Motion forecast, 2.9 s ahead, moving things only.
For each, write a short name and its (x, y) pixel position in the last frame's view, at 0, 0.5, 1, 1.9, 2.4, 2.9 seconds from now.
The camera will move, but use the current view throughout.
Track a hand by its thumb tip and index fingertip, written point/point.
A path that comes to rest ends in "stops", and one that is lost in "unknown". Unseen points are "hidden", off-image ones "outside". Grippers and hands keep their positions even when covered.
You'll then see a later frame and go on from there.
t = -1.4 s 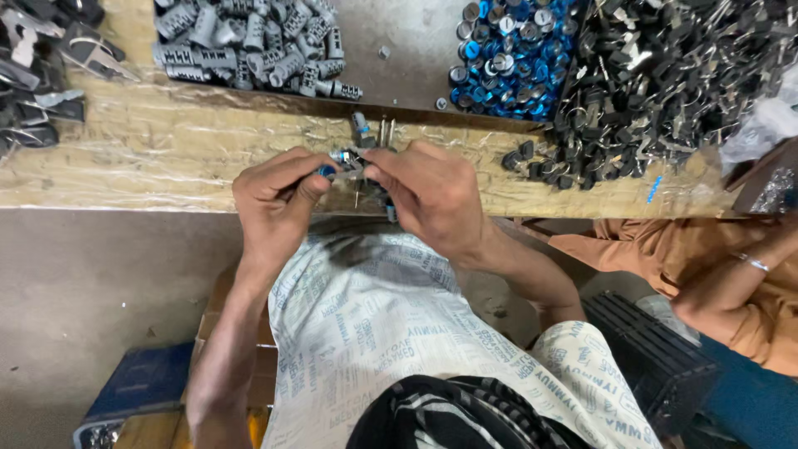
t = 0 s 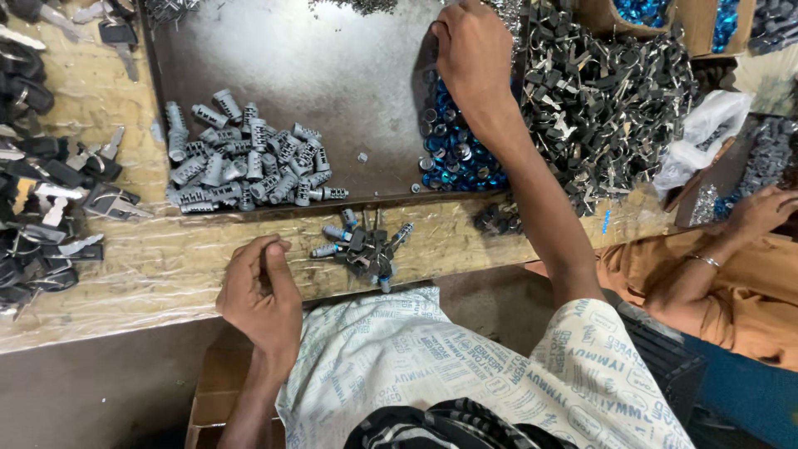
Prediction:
left hand: (276, 245)/(275, 236) (314, 253)/(316, 244) (319, 263)/(324, 254) (284, 241)/(285, 241) stops

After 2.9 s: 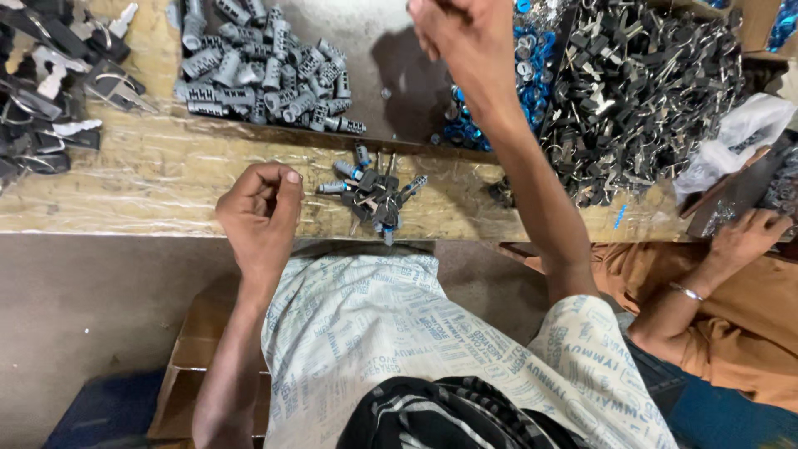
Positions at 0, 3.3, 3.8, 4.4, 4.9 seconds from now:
left hand: (290, 172)/(294, 177) (297, 156)/(300, 161) (290, 161)/(299, 166) (340, 195)/(352, 195) (338, 210)/(347, 202)

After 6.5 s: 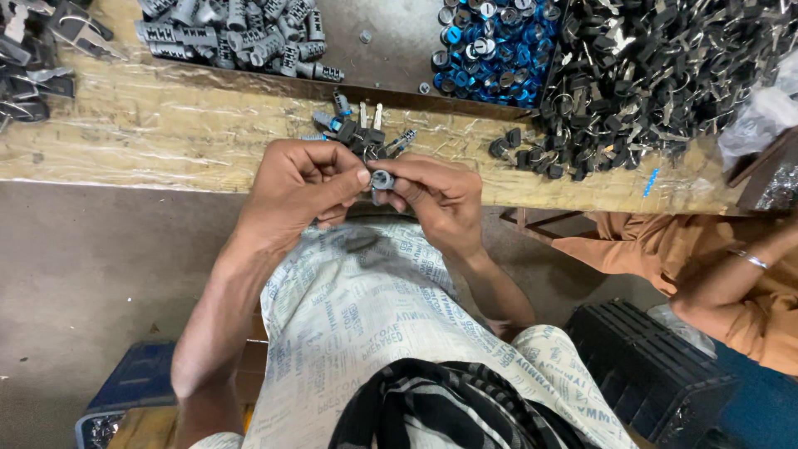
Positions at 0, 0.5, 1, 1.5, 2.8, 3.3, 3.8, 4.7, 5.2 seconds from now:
grey slotted lock cylinder: (382, 180) (379, 187) (369, 179) (273, 131) (365, 179) (383, 231) (284, 198) (322, 182) (373, 159)
blue metal lock cap: hidden hidden hidden hidden (371, 173) (326, 184) (287, 193) (328, 180) (377, 160)
left hand: (364, 177)/(364, 187) (362, 179)/(358, 188) (368, 183)/(353, 173) (274, 130)/(266, 126) (357, 187)/(354, 176) (377, 230)/(384, 222) (293, 190)/(291, 183) (324, 186)/(327, 168) (372, 175)/(369, 159)
right hand: (394, 182)/(380, 164) (393, 183)/(375, 173) (375, 181)/(362, 163) (454, 4)/outside (375, 188)/(373, 171) (373, 243)/(384, 226) (373, 180)/(368, 151) (377, 192)/(352, 171) (399, 156)/(389, 137)

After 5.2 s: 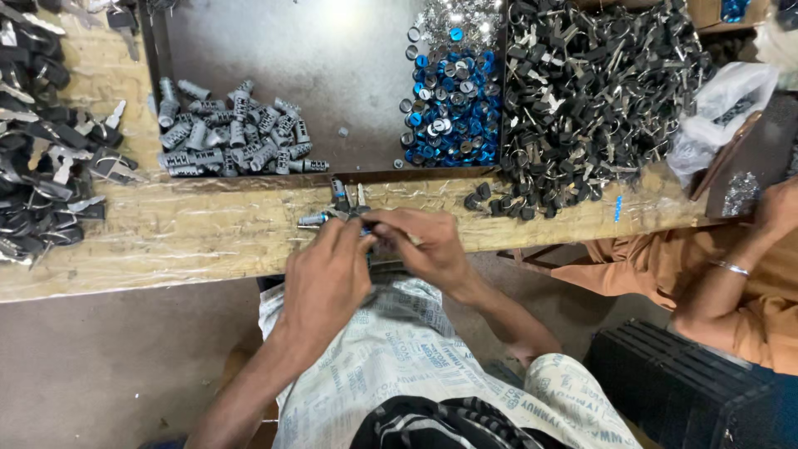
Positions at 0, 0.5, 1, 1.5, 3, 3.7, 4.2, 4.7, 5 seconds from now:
bunch of black-headed keys on a ring: (352, 212) (369, 221) (349, 221) stops
left hand: (365, 244)/(360, 230) (359, 214)/(357, 206) (306, 209)/(305, 210) (362, 242)/(368, 249) (337, 236)/(343, 234) (320, 213)/(327, 218) (304, 200)/(304, 202) (296, 194)/(297, 196) (296, 205)/(309, 209)
right hand: (385, 224)/(374, 210) outside outside (375, 247)/(372, 240) (362, 231)/(355, 233) (335, 126)/(331, 118) outside outside (310, 196)/(310, 183)

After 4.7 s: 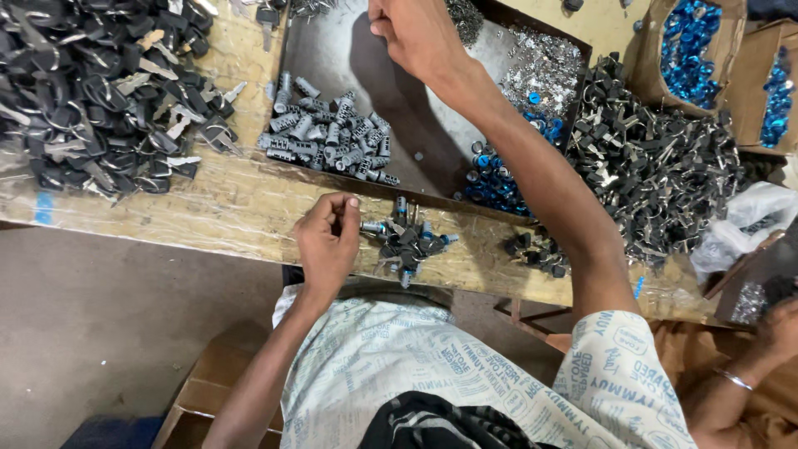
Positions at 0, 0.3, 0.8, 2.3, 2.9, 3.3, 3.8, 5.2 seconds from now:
grey slotted lock cylinder: hidden hidden hidden (417, 245) (410, 264) (412, 266) (392, 255) (404, 270)
left hand: (353, 203)/(353, 205) (354, 213)/(364, 220) (391, 232)/(402, 237) (382, 239)/(392, 248) (397, 255)/(393, 265) (403, 262)/(393, 266) (390, 245)/(387, 243) (400, 267)/(398, 259)
right hand: (362, 17)/(364, 12) (378, 208)/(386, 197) (406, 239)/(417, 234) (422, 248)/(428, 228) (410, 277)/(420, 255) (412, 275)/(424, 258) (405, 269)/(418, 242) (446, 239)/(450, 235)

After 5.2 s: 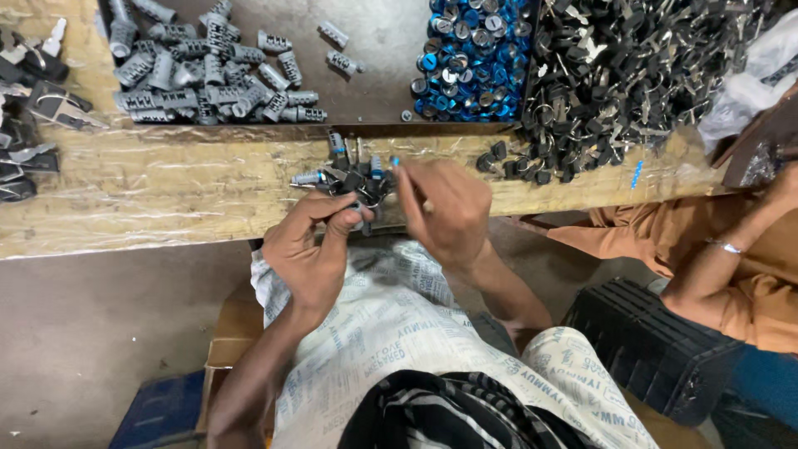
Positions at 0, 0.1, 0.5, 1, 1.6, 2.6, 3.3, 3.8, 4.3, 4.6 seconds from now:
bunch of black-headed keys on a ring: (357, 182) (357, 182) (357, 182) (357, 182) (357, 182) (369, 211) (356, 210) (366, 164) (357, 158) (357, 158)
grey slotted lock cylinder: (358, 212) (346, 215) (289, 229) (345, 231) (374, 284) (321, 214) (345, 185) (330, 163) (315, 141) (315, 141)
blue metal lock cap: (395, 161) (419, 110) (384, 55) hidden hidden hidden hidden hidden hidden hidden
blue metal lock cap: hidden hidden hidden (363, 200) hidden (323, 210) (346, 180) (336, 160) (326, 140) (326, 140)
left hand: (352, 210)/(348, 201) (340, 210)/(337, 202) (281, 221)/(277, 214) (342, 230)/(337, 222) (375, 270)/(380, 266) (321, 210)/(330, 198) (332, 186)/(340, 175) (341, 143)/(346, 131) (289, 152)/(285, 143) (349, 217)/(363, 215)
right hand: (399, 166)/(402, 161) (414, 124)/(420, 129) (407, 48)/(417, 43) (377, 203)/(375, 190) (363, 279)/(376, 263) (384, 200)/(381, 181) (362, 192)/(351, 179) outside outside (365, 208)/(344, 212)

